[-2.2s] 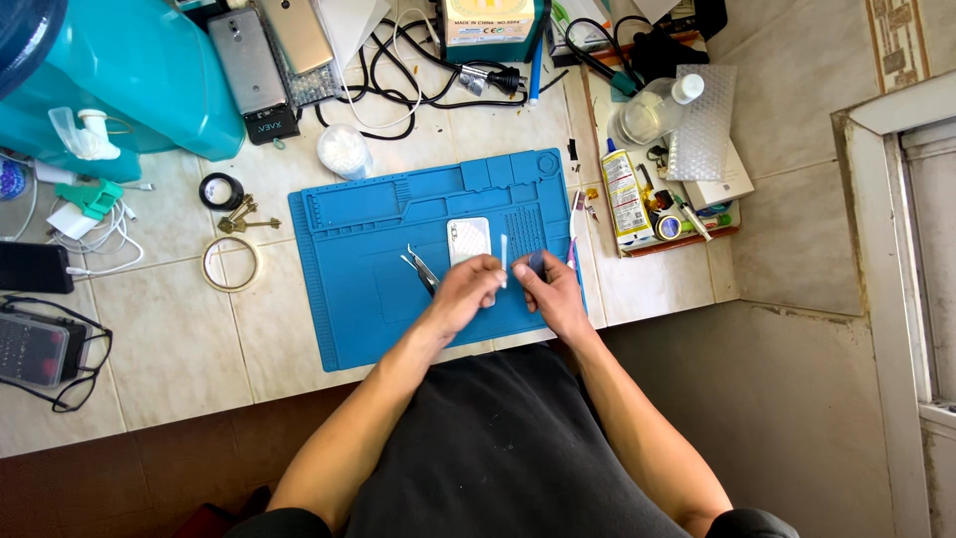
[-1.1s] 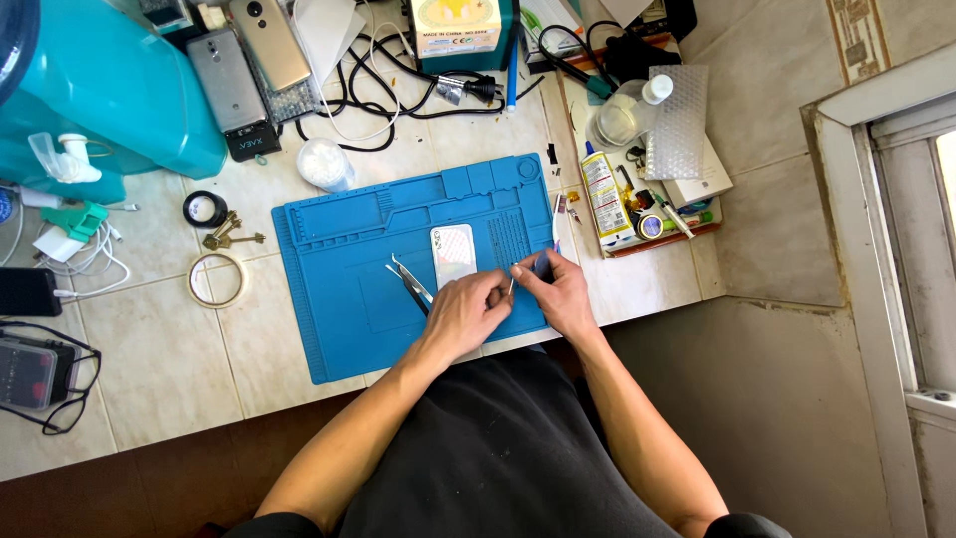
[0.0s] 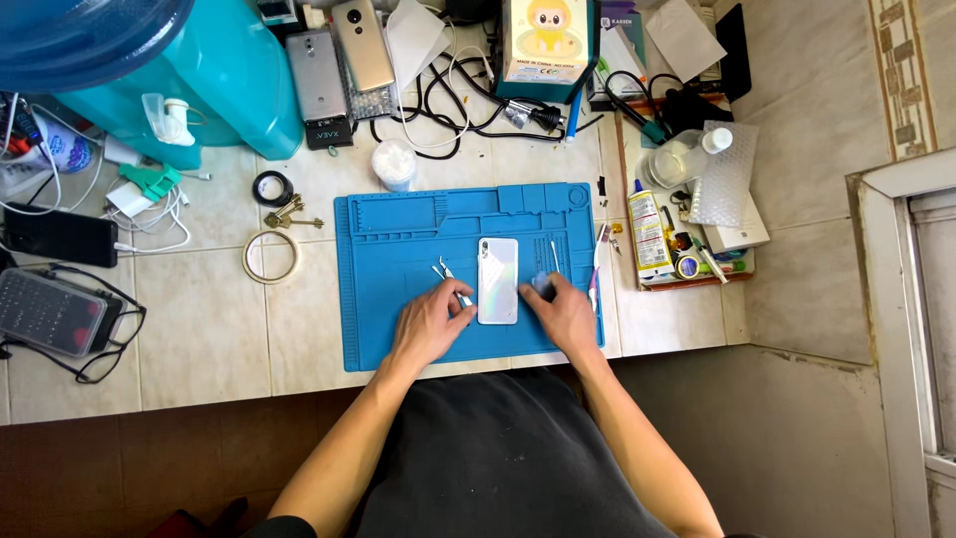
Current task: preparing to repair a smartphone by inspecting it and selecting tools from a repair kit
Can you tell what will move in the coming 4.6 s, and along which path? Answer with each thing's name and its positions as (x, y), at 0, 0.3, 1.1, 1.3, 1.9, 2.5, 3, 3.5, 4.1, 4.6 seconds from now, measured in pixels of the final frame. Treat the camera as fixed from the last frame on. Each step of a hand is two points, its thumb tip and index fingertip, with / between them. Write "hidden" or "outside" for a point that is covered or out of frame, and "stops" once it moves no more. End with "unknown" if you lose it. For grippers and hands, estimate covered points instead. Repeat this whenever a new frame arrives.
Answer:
white iridescent smartphone: (497, 281) (497, 283) (475, 278) (474, 278) (474, 279) (497, 280) (497, 262) (508, 266) (524, 272) (526, 272)
translucent dark plastic strip: (541, 282) (534, 285) (498, 278) (499, 280) (498, 277) (525, 281) hidden hidden hidden hidden
left hand: (471, 309)/(465, 300) (482, 309)/(475, 288) (468, 290)/(472, 279) (470, 290)/(471, 275) (474, 292)/(470, 269) (482, 300)/(480, 277) (497, 302)/(486, 275) (510, 313)/(504, 277) (519, 329)/(524, 289) (531, 349)/(538, 310)
right hand: (523, 288)/(546, 299) (520, 288)/(524, 291) (475, 288)/(486, 279) (474, 288)/(484, 280) (473, 282)/(484, 280) (503, 279)/(505, 290) (508, 267)/(498, 272) (528, 262)/(476, 258) (539, 256)/(487, 258) (536, 261)/(491, 259)

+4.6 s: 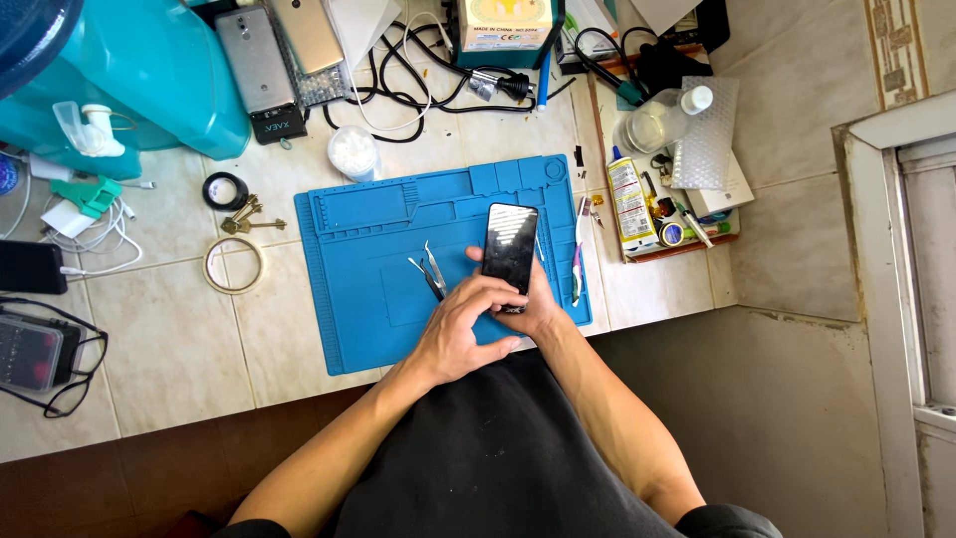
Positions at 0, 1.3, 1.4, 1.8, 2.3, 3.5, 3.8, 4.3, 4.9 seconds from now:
white iridescent smartphone: (509, 256) (487, 246) (489, 246) (486, 253) (482, 260) (484, 253) (482, 252) (466, 256) (466, 256)
left hand: (520, 340)/(524, 298) (465, 284)/(459, 265) (468, 290)/(462, 268) (471, 309)/(464, 276) (475, 313)/(467, 281) (466, 287)/(463, 262) (466, 283)/(461, 255) (476, 290)/(462, 250) (457, 281)/(481, 268)
right hand: (519, 243)/(472, 244) (502, 237)/(504, 257) (503, 238)/(505, 256) (501, 240)/(501, 258) (493, 253)/(497, 266) (502, 246)/(503, 260) (495, 255)/(498, 260) (481, 262)/(473, 258) (501, 248)/(486, 249)

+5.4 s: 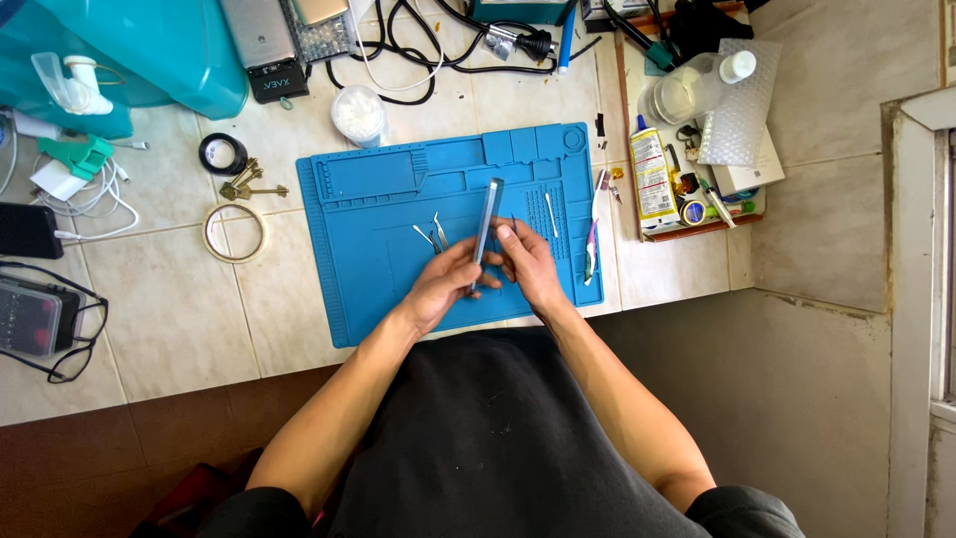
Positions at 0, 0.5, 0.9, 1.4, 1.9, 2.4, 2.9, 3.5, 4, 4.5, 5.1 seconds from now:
translucent dark plastic strip: (514, 223) (523, 220) (527, 224) (531, 227) (524, 229) (525, 235) (499, 209) (494, 215) stops
left hand: (473, 259)/(494, 240) (496, 270)/(465, 221) (481, 268)/(474, 227) (474, 269)/(468, 227) (460, 273)/(460, 244) (465, 282)/(469, 261) (519, 261)/(512, 232) (641, 284)/(649, 268) (665, 285)/(670, 271) (668, 273)/(676, 257) (646, 277)/(654, 263)
right hand: (502, 228)/(489, 228) (504, 220)/(498, 234) (507, 220)/(497, 228) (514, 219)/(512, 230) (506, 222)/(506, 233) (510, 242)/(527, 240) (567, 258)/(561, 231) (714, 230)/(738, 222) (721, 236)/(729, 238) (704, 230)/(721, 229) (695, 234)/(711, 243)

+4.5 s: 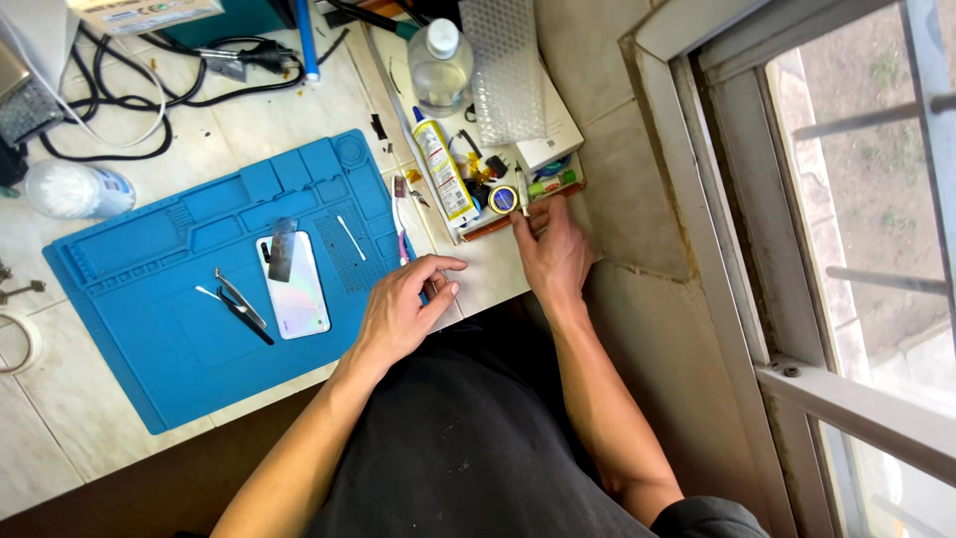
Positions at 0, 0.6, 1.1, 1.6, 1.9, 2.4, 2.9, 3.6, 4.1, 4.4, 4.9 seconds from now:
small white syringe: (521, 190) (520, 198) (478, 250) (322, 318) (288, 334) (285, 323) (173, 298) stops
left hand: (456, 284)/(463, 264) (440, 291)/(447, 273) (431, 298)/(434, 268) (289, 328)/(290, 314) (248, 354)/(246, 343) (232, 364)/(231, 357) (204, 348)/(211, 347) (204, 354)/(214, 361) (179, 418)/(186, 429) (7, 505)/(19, 499) outside
right hand: (512, 219)/(534, 212) (504, 225)/(523, 230) (478, 263)/(488, 278) (347, 306)/(344, 304) (304, 316)/(306, 309) (296, 296)/(296, 286) (283, 321)/(279, 307) (295, 334)/(289, 324) (215, 359)/(214, 353) (71, 429)/(77, 420) outside

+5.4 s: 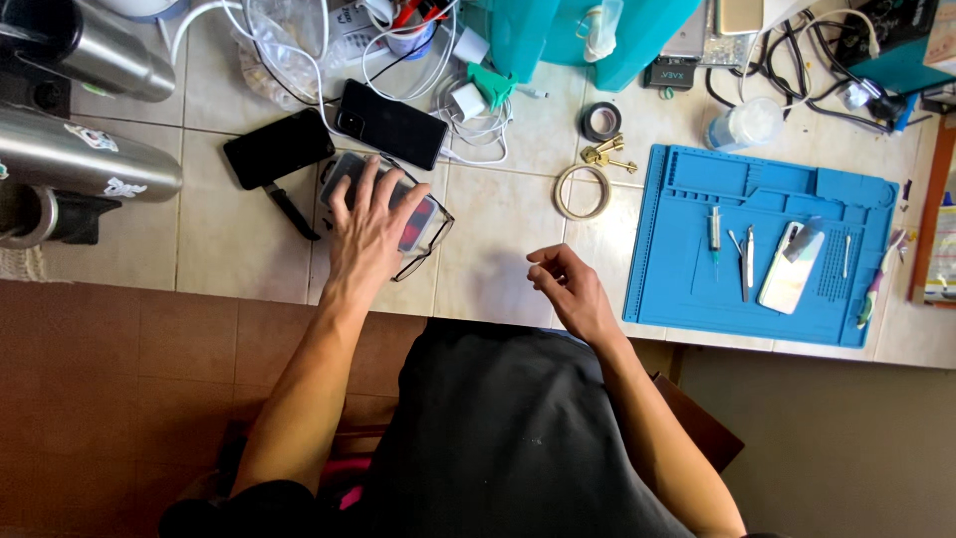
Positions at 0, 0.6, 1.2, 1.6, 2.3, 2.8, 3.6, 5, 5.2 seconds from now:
screwdriver bit case with clear lid: (376, 203) (563, 252) (675, 282) (677, 267) (679, 275) (674, 277) (691, 276) (704, 273) (712, 273)
left hand: (392, 256)/(425, 187) (539, 293)/(624, 266) (683, 317)/(712, 262) (687, 275)/(655, 242) (678, 285)/(662, 259) (679, 285)/(658, 262) (647, 273)/(617, 241) (656, 273)/(639, 243) (680, 286)/(665, 248)
right hand: (532, 270)/(533, 260) (631, 275)/(587, 256) (726, 288)/(694, 271) (713, 290)/(707, 263) (709, 280)/(709, 283) (701, 280)/(704, 286) (751, 278)/(743, 266) (734, 294)/(724, 284) (735, 296)/(727, 284)

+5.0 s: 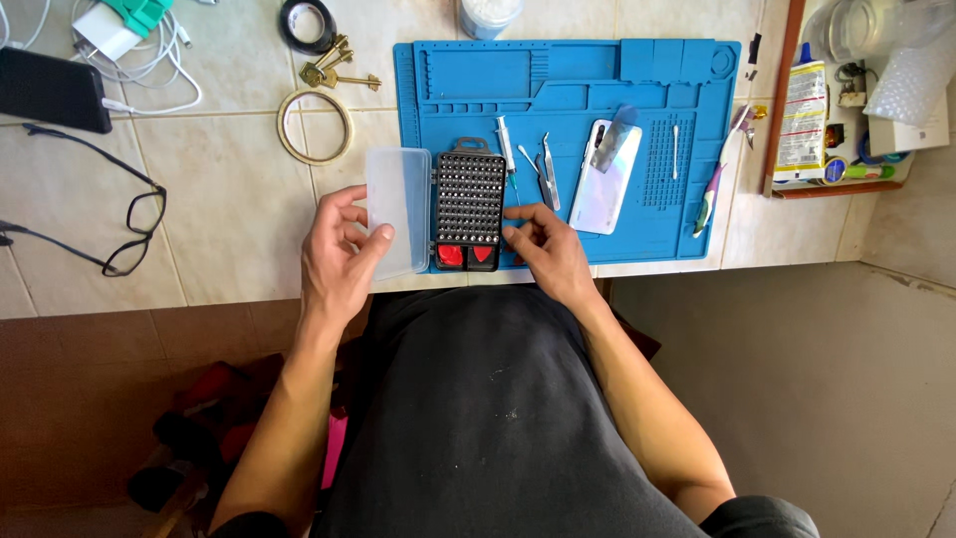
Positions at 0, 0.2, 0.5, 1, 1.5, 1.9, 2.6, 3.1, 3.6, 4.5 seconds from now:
left hand: (385, 226)/(362, 190) (409, 240)/(384, 193) (421, 244)/(393, 193) (445, 257)/(445, 226) (451, 259)/(429, 206) (457, 253)/(429, 192) (422, 217)/(389, 163) (403, 218)/(353, 170) (395, 222)/(359, 168) (428, 240)/(389, 163)
right hand: (511, 229)/(505, 216) (514, 230)/(507, 217) (516, 233)/(509, 220) (515, 239)/(509, 223) (502, 233)/(506, 223) (522, 210)/(511, 223) (477, 261)/(442, 225) (540, 187)/(538, 178) (516, 205)/(516, 197) (505, 211)/(507, 200)

